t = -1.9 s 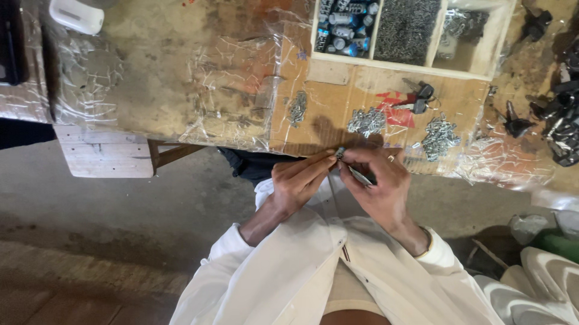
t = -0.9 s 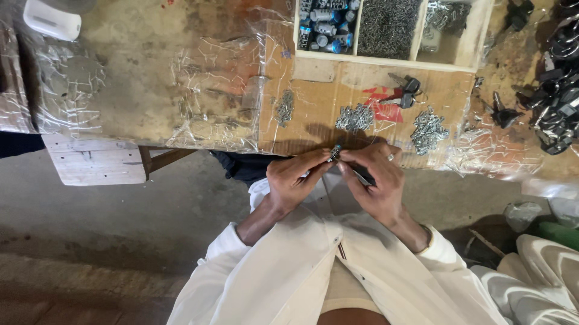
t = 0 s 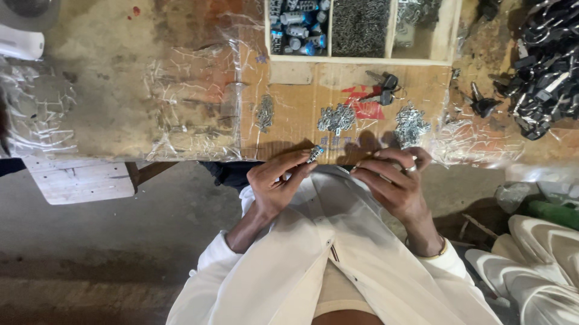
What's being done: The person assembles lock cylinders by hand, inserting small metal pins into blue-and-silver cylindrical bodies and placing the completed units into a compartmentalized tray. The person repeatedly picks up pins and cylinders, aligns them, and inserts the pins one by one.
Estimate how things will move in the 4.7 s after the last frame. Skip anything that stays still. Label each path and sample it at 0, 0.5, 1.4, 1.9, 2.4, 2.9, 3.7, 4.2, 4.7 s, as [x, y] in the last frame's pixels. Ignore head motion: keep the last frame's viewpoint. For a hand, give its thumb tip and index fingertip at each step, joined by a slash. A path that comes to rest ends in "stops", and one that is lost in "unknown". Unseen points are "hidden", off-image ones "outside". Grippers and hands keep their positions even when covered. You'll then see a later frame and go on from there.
blue-and-silver lock cylinder: [316, 153] [318, 154] [326, 170] [336, 168] [337, 172] [322, 168] [314, 175] [326, 174] hidden
black-headed key set: [385, 89] [385, 89] [392, 90] [368, 159] [361, 163] [370, 149] [344, 165] [343, 172] hidden
left hand: [310, 165]/[305, 153] [313, 165]/[309, 154] [322, 173]/[322, 162] [334, 174]/[331, 161] [331, 172]/[329, 161] [325, 174]/[320, 163] [319, 178]/[310, 168] [327, 181]/[320, 169] [323, 170]/[308, 144]
right hand: [352, 175]/[354, 170] [328, 164]/[330, 154] [396, 108]/[403, 90] [371, 163]/[372, 147] [369, 161]/[369, 152] [365, 156]/[366, 146] [346, 167]/[344, 158] [339, 174]/[337, 163] outside

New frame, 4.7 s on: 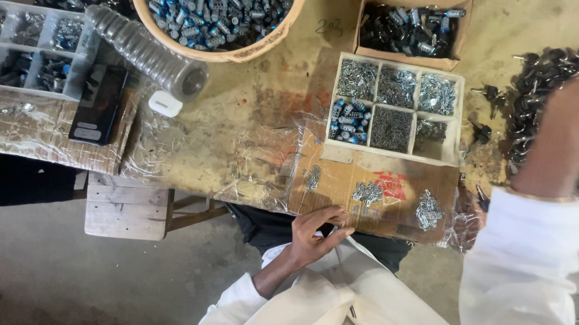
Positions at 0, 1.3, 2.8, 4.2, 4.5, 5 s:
black-headed key set: [483, 200] [494, 185] [409, 171] stops
left hand: [349, 231]/[340, 207] [356, 114]/[351, 99] [379, 130]/[383, 111] [377, 139]/[378, 125] [377, 139]/[376, 125] [376, 134]/[377, 120]
right hand: [529, 22]/outside [494, 193]/[500, 191] [387, 136]/[393, 125] [393, 130]/[396, 122] [387, 134]/[384, 125] [391, 140]/[393, 135]

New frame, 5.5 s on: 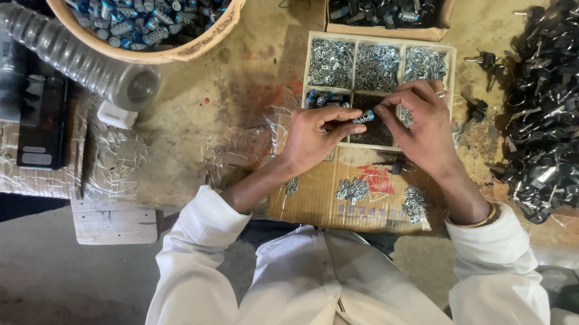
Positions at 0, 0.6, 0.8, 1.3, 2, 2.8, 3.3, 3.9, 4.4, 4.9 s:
blue-and-silver lock cylinder: [363, 117] [358, 122] [365, 119] [358, 117] [365, 118] [360, 119] [364, 120] [363, 116] [329, 154] [270, 203]
left hand: [359, 127]/[358, 112] [359, 129]/[356, 116] [357, 127]/[360, 114] [352, 125]/[351, 113] [355, 124]/[353, 118] [358, 127]/[353, 119] [357, 127]/[353, 120] [356, 123]/[353, 114] [319, 163]/[312, 153] [270, 212]/[261, 200]
right hand: [381, 111]/[387, 107] [368, 119]/[368, 114] [375, 116]/[371, 108] [368, 121]/[365, 111] [378, 121]/[380, 115] [370, 122]/[373, 113] [375, 119]/[377, 112] [398, 153]/[396, 145] [347, 221]/[350, 210] [309, 220]/[314, 204]

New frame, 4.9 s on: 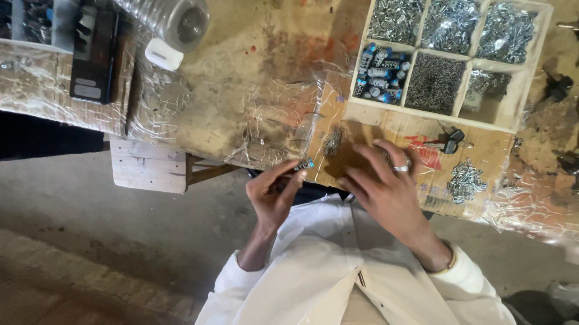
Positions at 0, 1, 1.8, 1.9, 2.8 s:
blue-and-silver lock cylinder: [303, 165] [352, 190] [367, 190] [368, 190] [355, 189]
left hand: [302, 173]/[294, 160] [348, 198]/[346, 184] [361, 199]/[358, 188] [361, 200]/[359, 190] [351, 199]/[348, 185]
right hand: [341, 187]/[349, 172] [399, 195]/[400, 195] [377, 196]/[390, 180] [376, 196]/[386, 184] [400, 210]/[421, 185]

